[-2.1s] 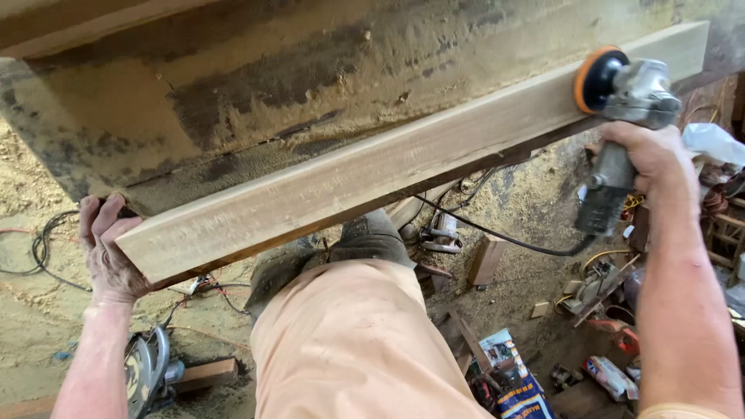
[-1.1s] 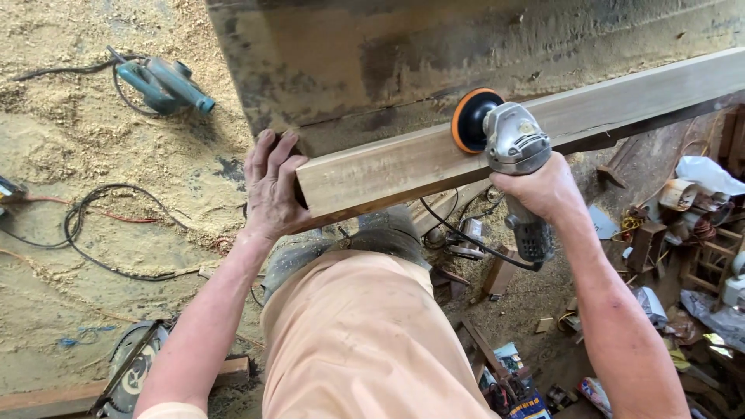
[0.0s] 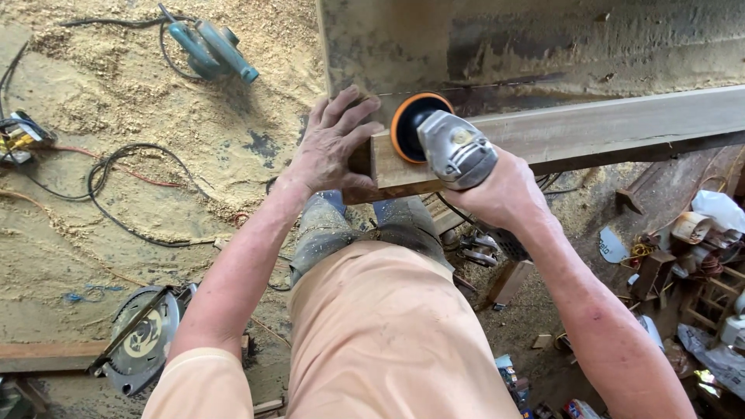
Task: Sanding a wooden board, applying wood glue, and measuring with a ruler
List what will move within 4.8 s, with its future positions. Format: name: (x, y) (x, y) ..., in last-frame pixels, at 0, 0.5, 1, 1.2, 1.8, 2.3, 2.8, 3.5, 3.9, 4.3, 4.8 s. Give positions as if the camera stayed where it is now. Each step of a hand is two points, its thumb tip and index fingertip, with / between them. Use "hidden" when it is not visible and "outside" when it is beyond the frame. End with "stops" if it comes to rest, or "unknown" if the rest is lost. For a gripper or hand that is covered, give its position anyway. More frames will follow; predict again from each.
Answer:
angle grinder with orange sanding disc: (459, 159) (442, 170) (576, 157) (625, 156) (575, 156) (455, 165) (464, 194) (454, 191) (459, 187) (535, 186) (664, 171)
long pale wooden board: (570, 130) (599, 131) (613, 128) (612, 130) (599, 130) (586, 133) (588, 134) (589, 135) (590, 136) (604, 127) (605, 129)
right hand: (440, 192)/(463, 168) (428, 205)/(454, 181) (545, 183)/(559, 174) (595, 168)/(604, 161) (538, 181)/(552, 172) (432, 202)/(452, 176) (447, 231)/(469, 207) (428, 227)/(455, 194) (443, 224)/(456, 198) (503, 219)/(521, 205) (629, 186)/(643, 182)

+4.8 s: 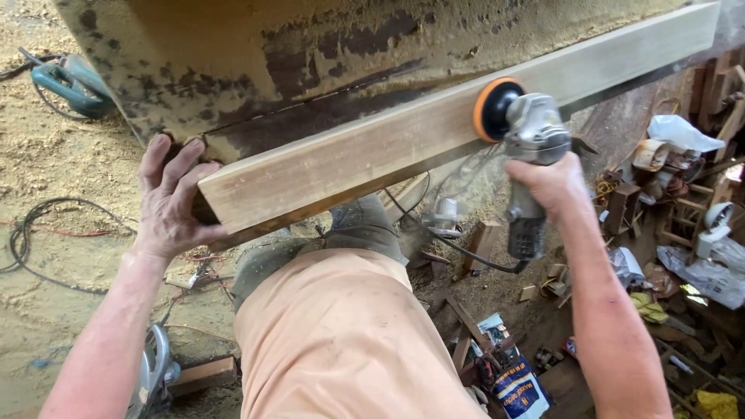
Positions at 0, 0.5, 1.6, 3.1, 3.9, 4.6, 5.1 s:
angle grinder with orange sanding disc: (533, 149) (564, 135) (372, 196) (617, 119) (381, 176) (506, 135) (625, 92)
long pale wooden board: (466, 116) (469, 113) (440, 116) (479, 112) (454, 117) (458, 123) (464, 121)
left hand: (239, 234)/(216, 165) (233, 236)/(208, 171) (242, 231)/(217, 166) (231, 235)/(209, 167) (242, 229)/(212, 166) (243, 222)/(208, 168) (225, 211)/(201, 171)
right hand: (503, 172)/(518, 163) (538, 155)/(549, 140) (348, 235)/(373, 209) (588, 127)/(601, 121) (362, 219)/(383, 194) (485, 167)/(491, 152) (599, 109)/(611, 93)

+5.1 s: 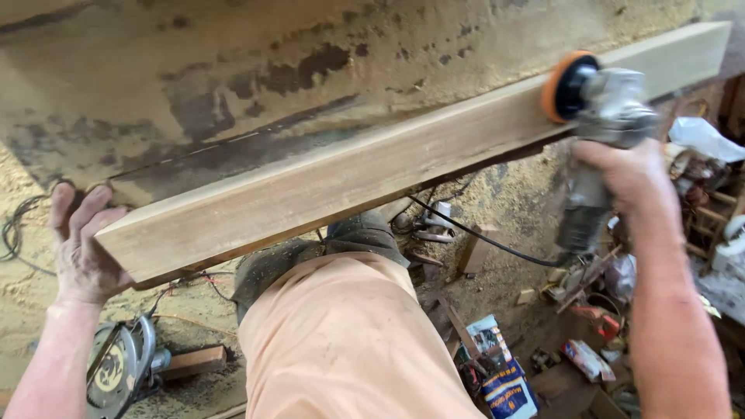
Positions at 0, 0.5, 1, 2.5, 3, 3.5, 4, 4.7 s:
angle grinder with orange sanding disc: (603, 130) (596, 152) (394, 198) (169, 266) (339, 224) (271, 257) (181, 298) (383, 240)
long pale wooden board: (425, 149) (376, 166) (318, 199) (266, 229) (295, 212) (272, 220) (292, 214) (342, 189)
left hand: (155, 244)/(118, 209) (175, 258)/(123, 209) (169, 254)/(108, 206) (152, 265)/(105, 210) stops
right hand: (572, 148)/(589, 129) (579, 158)/(579, 150) (377, 227)/(389, 213) (163, 313)/(189, 270) (321, 259)/(338, 237) (259, 300)/(275, 274) (162, 342)/(200, 296) (356, 261)/(374, 248)

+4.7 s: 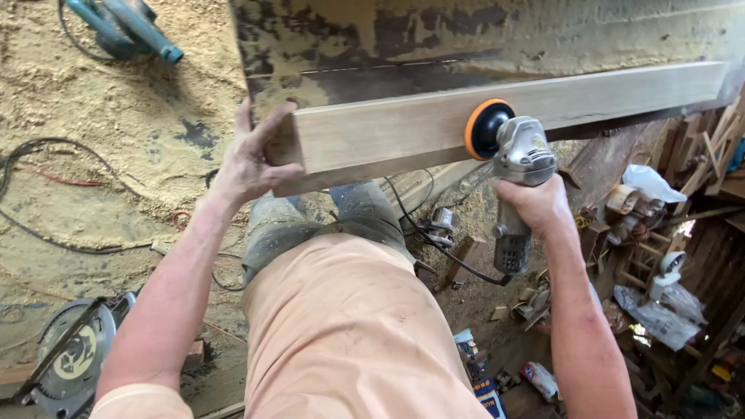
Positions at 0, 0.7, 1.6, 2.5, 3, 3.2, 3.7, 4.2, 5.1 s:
angle grinder with orange sanding disc: (519, 172) (613, 154) (577, 126) (336, 157) (414, 145) (487, 135) (630, 121) (592, 130) (363, 141)
left hand: (301, 176)/(288, 110) (285, 178)/(280, 115) (293, 182)/(288, 116) (314, 170)/(300, 118) (306, 176)/(293, 109) (304, 176)/(292, 110) (284, 175)/(275, 116) (283, 182)/(277, 122) (300, 171)/(283, 108)
right hand: (489, 191)/(502, 183) (589, 162)/(596, 151) (553, 149)/(558, 141) (321, 202)/(353, 160) (392, 184)/(416, 160) (455, 174)/(472, 159) (605, 132)/(612, 125) (568, 147)/(570, 141) (352, 191)/(377, 166)

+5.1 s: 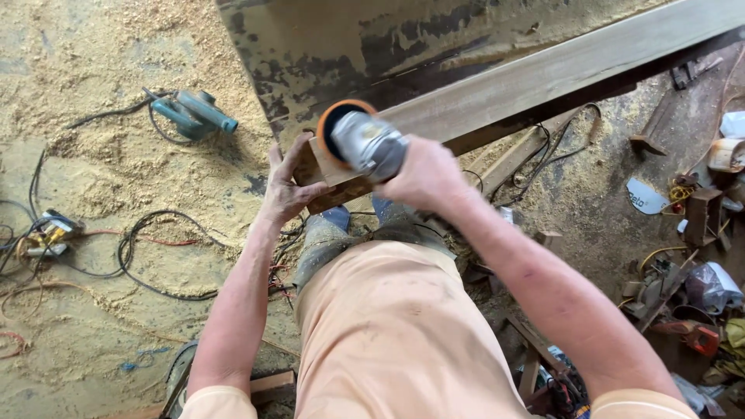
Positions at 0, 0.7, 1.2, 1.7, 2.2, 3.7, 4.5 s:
angle grinder with orange sanding disc: (370, 149) (478, 149) (675, 69) outside outside (718, 102) (376, 122)
long pale wooden board: (512, 87) (495, 102) (477, 116) (458, 142) (507, 122) (565, 71) (565, 71)
left hand: (330, 190)/(305, 140) (309, 198)/(300, 141) (278, 145)/(279, 158) (259, 159)/(266, 159) (288, 147)/(290, 166) (537, 193)/(547, 150) (402, 222)/(376, 180)
right hand: (368, 194)/(390, 169) (484, 177)/(498, 163) (679, 87)/(674, 79) outside (739, 53)/(741, 45) (707, 91)/(684, 100) (462, 180)/(435, 155)

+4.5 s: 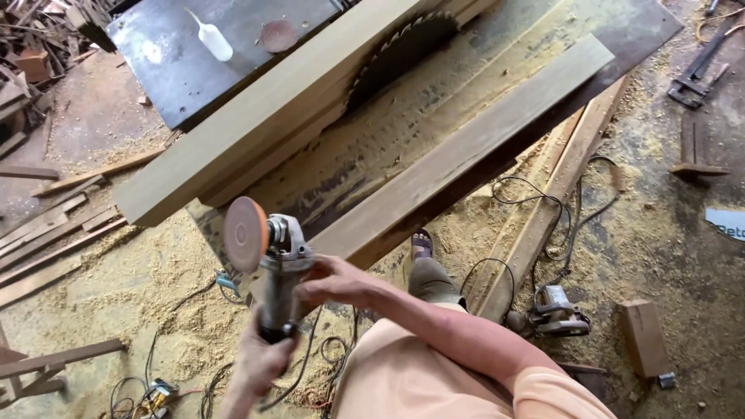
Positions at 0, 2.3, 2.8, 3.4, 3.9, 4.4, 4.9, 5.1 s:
angle grinder with orange sanding disc: (277, 265) (283, 196) stops
long pale wooden board: (448, 163) (448, 163) (448, 163) (448, 163) (448, 163) (448, 163) (444, 183) (460, 170)
white plastic glue bottle: (214, 41) hidden (382, 111) (376, 132) (428, 239) (446, 246) (434, 217) (438, 200)
right hand: (304, 294)/(299, 279) (442, 124)/(454, 134) (447, 146)/(451, 137) (502, 77)/(485, 34) (402, 172)/(371, 154) (381, 158)/(373, 157) (457, 176)/(455, 168) (448, 194)/(431, 167)

